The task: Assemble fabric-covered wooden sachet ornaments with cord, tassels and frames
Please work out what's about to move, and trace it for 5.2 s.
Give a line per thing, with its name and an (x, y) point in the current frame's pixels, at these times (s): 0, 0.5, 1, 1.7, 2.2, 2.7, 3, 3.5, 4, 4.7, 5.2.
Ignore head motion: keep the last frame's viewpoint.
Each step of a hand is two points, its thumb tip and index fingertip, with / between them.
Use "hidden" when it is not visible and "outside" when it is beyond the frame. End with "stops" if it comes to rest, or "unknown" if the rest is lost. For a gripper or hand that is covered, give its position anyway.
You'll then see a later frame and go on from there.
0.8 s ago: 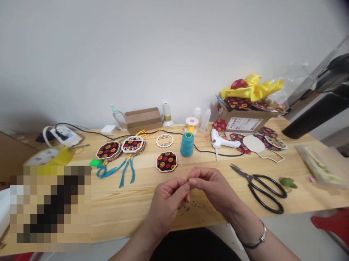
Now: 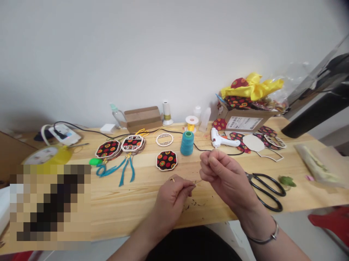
black-handled scissors: (260, 186) (260, 186) (260, 186) (260, 186) (260, 186) (260, 186) (260, 186) (260, 186) (260, 186) (260, 186) (253, 183)
thin gold thread: (196, 181) (202, 180) (188, 201) (187, 205) (193, 186) (189, 185) (189, 184) (190, 184) (188, 182) (183, 185) (184, 186)
left hand: (191, 185)/(196, 188) (196, 189)/(204, 206) (195, 186)/(197, 196) (188, 179)/(193, 187) (189, 179)/(191, 187) (192, 183)/(191, 198) (191, 181)/(192, 195) (193, 182)/(192, 191) (186, 178)/(187, 184) (178, 181)/(181, 185) (179, 178)/(183, 182)
right hand: (210, 158)/(214, 167) (210, 160)/(213, 166) (191, 241)/(195, 260) outside (202, 186)/(202, 198) (189, 182)/(189, 183) (190, 177)/(194, 185) (189, 177)/(191, 182) (196, 134)/(196, 138) (183, 83)/(184, 89) (257, 179)/(248, 179)

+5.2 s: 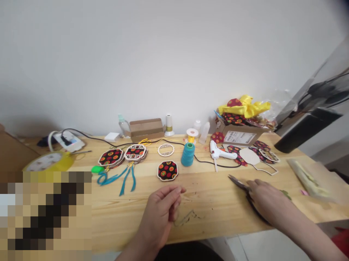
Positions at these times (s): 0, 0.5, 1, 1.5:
black-handled scissors: (251, 195) (247, 198) (218, 223) (214, 220)
left hand: (182, 187)/(185, 191) (184, 187)/(187, 192) (179, 188)/(183, 192) (187, 198)/(193, 199)
right hand: (255, 191)/(247, 192) (243, 202)/(241, 195) (216, 238)/(214, 234) (204, 232)/(216, 231)

